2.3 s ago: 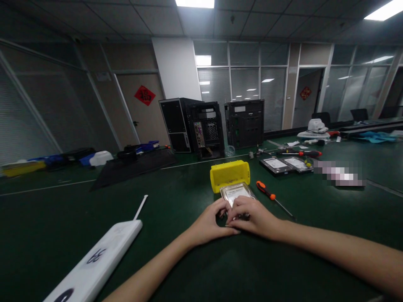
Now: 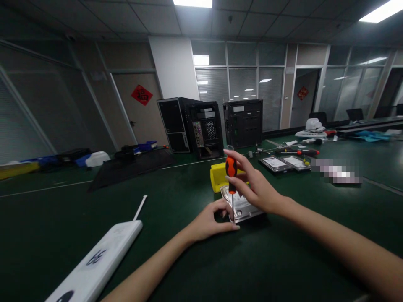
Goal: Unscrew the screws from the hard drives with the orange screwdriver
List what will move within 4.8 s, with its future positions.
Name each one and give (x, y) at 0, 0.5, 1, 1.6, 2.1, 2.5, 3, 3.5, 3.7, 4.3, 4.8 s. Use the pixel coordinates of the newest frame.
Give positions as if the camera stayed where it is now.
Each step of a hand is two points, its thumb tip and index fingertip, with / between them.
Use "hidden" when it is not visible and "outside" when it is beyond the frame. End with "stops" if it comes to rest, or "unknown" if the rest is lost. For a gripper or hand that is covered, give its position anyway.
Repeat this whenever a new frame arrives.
right hand: (232, 181)/(226, 153) (231, 184)/(225, 156) (229, 186)/(221, 160) (230, 187)/(221, 159) (228, 187)/(220, 162) (227, 187)/(218, 158) (226, 191)/(216, 159) (225, 191)/(218, 158) (225, 191)/(218, 158) (225, 192)/(218, 159) (224, 193)/(216, 161)

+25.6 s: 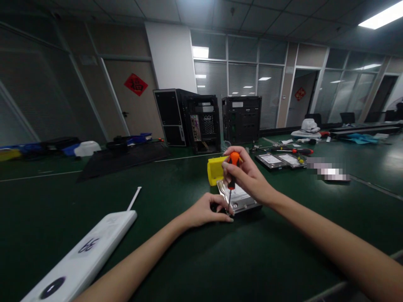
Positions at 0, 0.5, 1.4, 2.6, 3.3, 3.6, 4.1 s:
orange and black screwdriver: (232, 182) (230, 182) (228, 183) stops
right hand: (227, 168)/(226, 156) (226, 173)/(223, 156) (224, 172)/(222, 155) (222, 172)/(220, 159) (222, 166)/(210, 159) (218, 174)/(215, 161) (225, 165)/(215, 151)

